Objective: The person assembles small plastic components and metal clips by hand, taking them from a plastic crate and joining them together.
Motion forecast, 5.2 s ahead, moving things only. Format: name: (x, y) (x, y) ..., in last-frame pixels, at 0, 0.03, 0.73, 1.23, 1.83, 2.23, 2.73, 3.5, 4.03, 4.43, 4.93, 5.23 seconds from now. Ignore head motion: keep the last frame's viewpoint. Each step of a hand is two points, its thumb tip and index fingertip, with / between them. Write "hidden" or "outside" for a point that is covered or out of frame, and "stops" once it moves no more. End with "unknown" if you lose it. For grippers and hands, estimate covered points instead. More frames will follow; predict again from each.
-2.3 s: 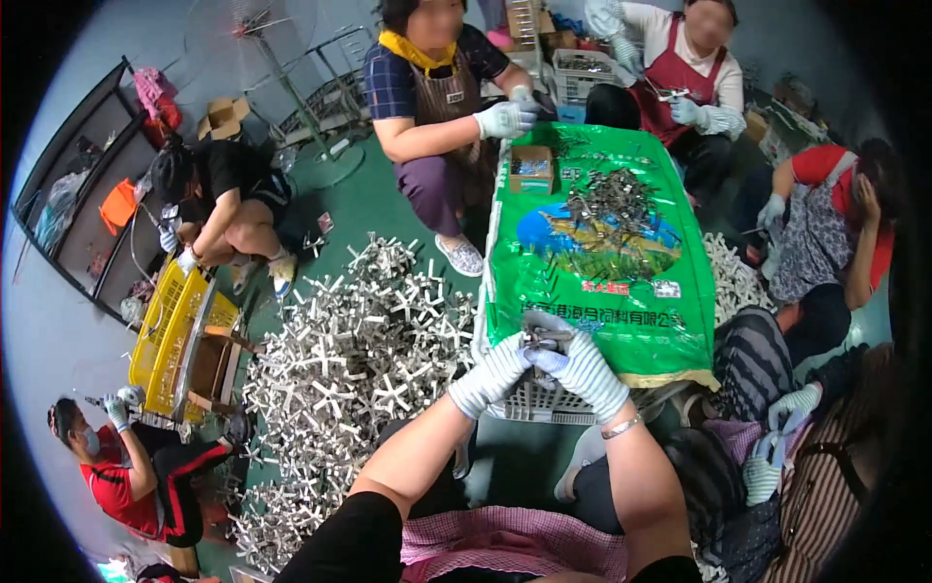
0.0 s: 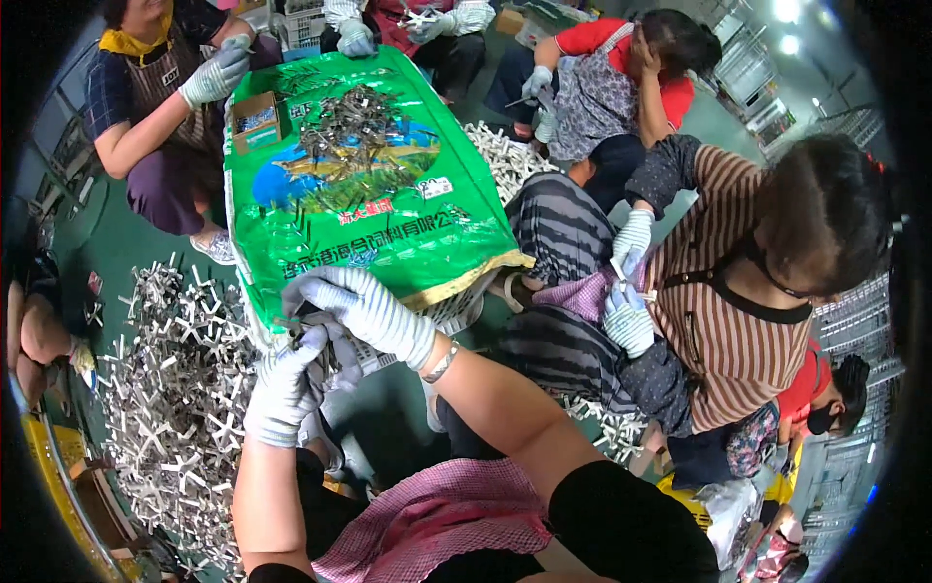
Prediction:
metal clip assembly: (309, 332) (309, 331) (328, 318) (320, 336) (312, 326) (326, 327) (304, 328) (319, 311) (323, 307) (313, 301) (315, 301) (298, 295)
left hand: (317, 331)/(333, 329) (321, 332)/(337, 329) (345, 327)/(351, 311) (329, 344)/(332, 333) (319, 344)/(317, 335) (341, 340)/(337, 333) (317, 326)/(329, 311) (314, 308)/(318, 298) (313, 310)/(316, 289) (309, 306)/(320, 281) (318, 306)/(325, 287) (302, 301)/(308, 284)
right hand: (310, 288)/(290, 297) (309, 288)/(291, 296) (326, 285)/(322, 274) (310, 313)/(295, 292) (311, 296)/(299, 284) (331, 285)/(319, 266) (349, 257)/(345, 248) (331, 308)/(324, 291) (329, 308)/(330, 290) (323, 294)/(317, 276) (327, 303)/(308, 282) (335, 292)/(336, 264)

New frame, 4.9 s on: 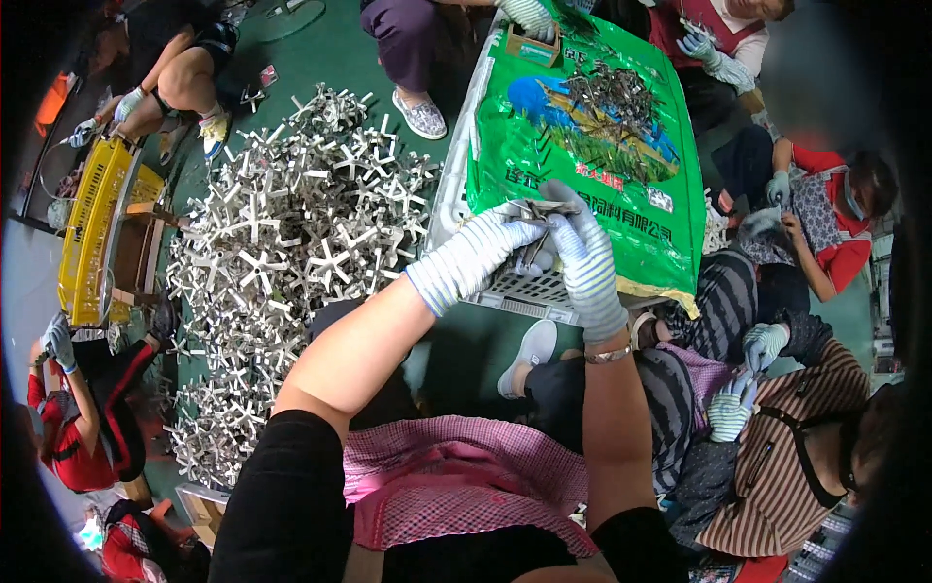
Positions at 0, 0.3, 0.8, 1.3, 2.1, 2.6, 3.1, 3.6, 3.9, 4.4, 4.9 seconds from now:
metal clip assembly: (539, 214) (527, 198) (520, 213) (543, 220) (523, 213) (515, 232) (544, 223) (544, 228) (544, 221) (527, 232) (548, 230)
left hand: (542, 220)/(554, 209) (531, 205)/(538, 196) (521, 203)/(537, 194) (547, 238)/(558, 218) (525, 217)/(533, 206) (512, 212)/(519, 202) (532, 193)/(540, 187) (540, 208)/(546, 208) (545, 219)/(546, 201) (522, 232)/(524, 219) (550, 231)/(548, 220)
right hand: (549, 223)/(542, 194) (562, 219)/(576, 199) (508, 241)/(512, 222) (532, 223)/(551, 191) (545, 225)/(549, 204) (541, 222)/(544, 204) (573, 207)/(580, 193) (572, 211)/(580, 200) (567, 211)/(575, 198) (550, 211)/(560, 183) (552, 214)/(562, 184)

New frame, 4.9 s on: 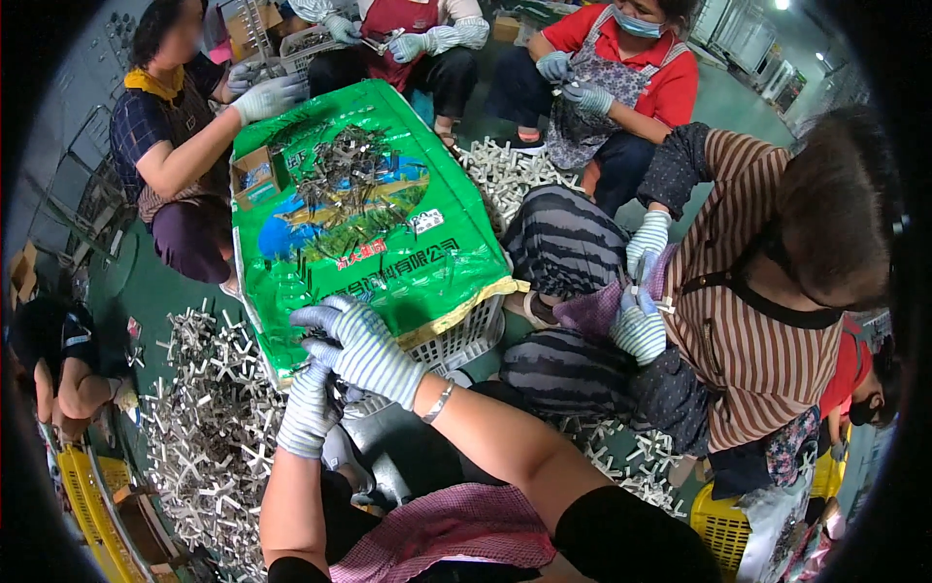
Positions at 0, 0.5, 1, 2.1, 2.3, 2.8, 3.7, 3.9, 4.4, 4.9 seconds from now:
metal clip assembly: (328, 354) (314, 357) (302, 360) (304, 377) (304, 384) (317, 363) (311, 348) (312, 351) (289, 345) (308, 360)
left hand: (329, 354)/(337, 337) (328, 360)/(332, 339) (322, 366)/(322, 337) (321, 379)/(333, 356) (337, 385)/(343, 371) (329, 358)/(340, 345) (326, 355)/(334, 342) (320, 352)/(330, 336) (288, 338)/(309, 319) (300, 356)/(311, 338)
right hand: (314, 346)/(301, 320) (312, 354)/(298, 332) (305, 361)/(288, 336) (306, 381)/(291, 351) (303, 397)/(286, 376) (309, 365)/(317, 340) (329, 349)/(319, 338) (330, 348)/(328, 337) (314, 353)/(325, 340) (327, 349)/(339, 347)

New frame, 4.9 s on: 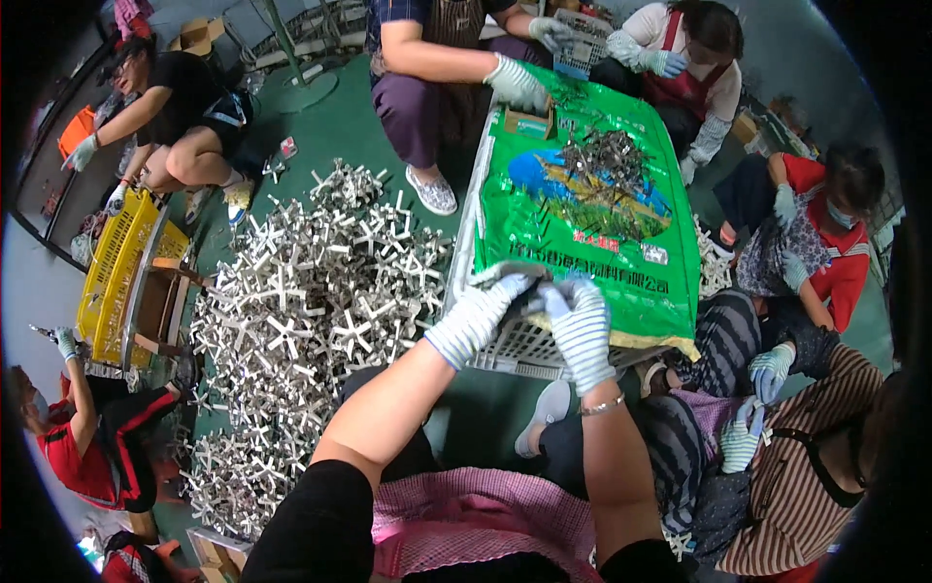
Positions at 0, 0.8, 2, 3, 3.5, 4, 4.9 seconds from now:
metal clip assembly: (521, 286) (497, 247) (515, 285) (504, 254) (511, 259) (500, 258) (529, 270)
left hand: (526, 278)/(536, 271) (510, 248)/(517, 245) (522, 288)/(525, 278) (516, 255)/(525, 256) (519, 260)/(529, 262) (513, 262)/(520, 261) (541, 268)/(544, 263)
right hand: (546, 289)/(552, 294) (603, 260)/(610, 262) (548, 280)/(544, 267) (618, 283)/(622, 276) (595, 297)/(599, 284) (597, 301)/(602, 298) (566, 262)/(563, 258)

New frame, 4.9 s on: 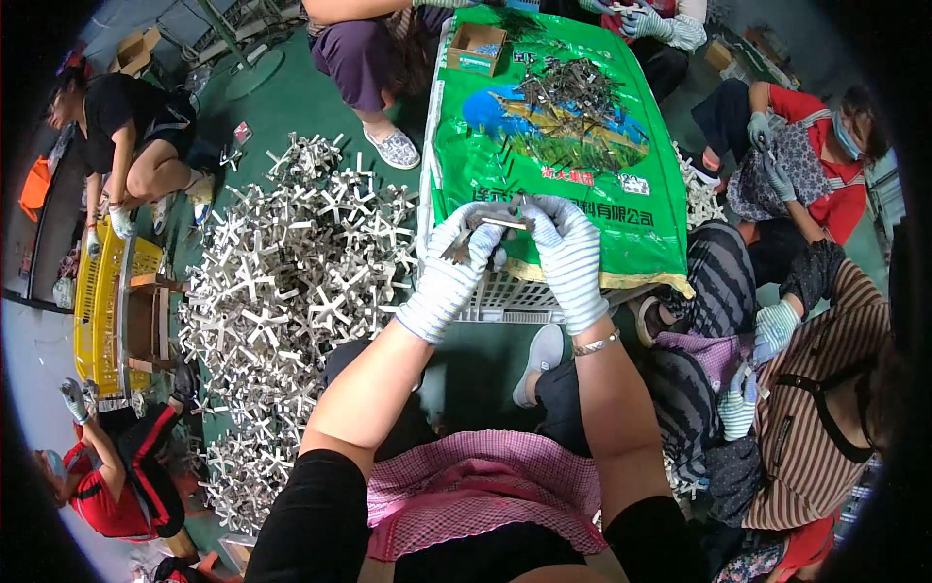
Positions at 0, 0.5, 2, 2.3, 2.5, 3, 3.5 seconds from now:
left hand: (500, 221)/(504, 214) (491, 231)/(494, 216) (494, 240)/(491, 221) (506, 241)/(501, 217) (508, 228)/(506, 211) (495, 228)/(496, 216) (498, 230)/(502, 223)
right hand: (529, 210)/(526, 205) (519, 217)/(516, 215) (519, 215)/(519, 213) (522, 214)/(520, 212) (526, 205)/(525, 206) (515, 208)/(524, 189) (512, 205)/(508, 194)

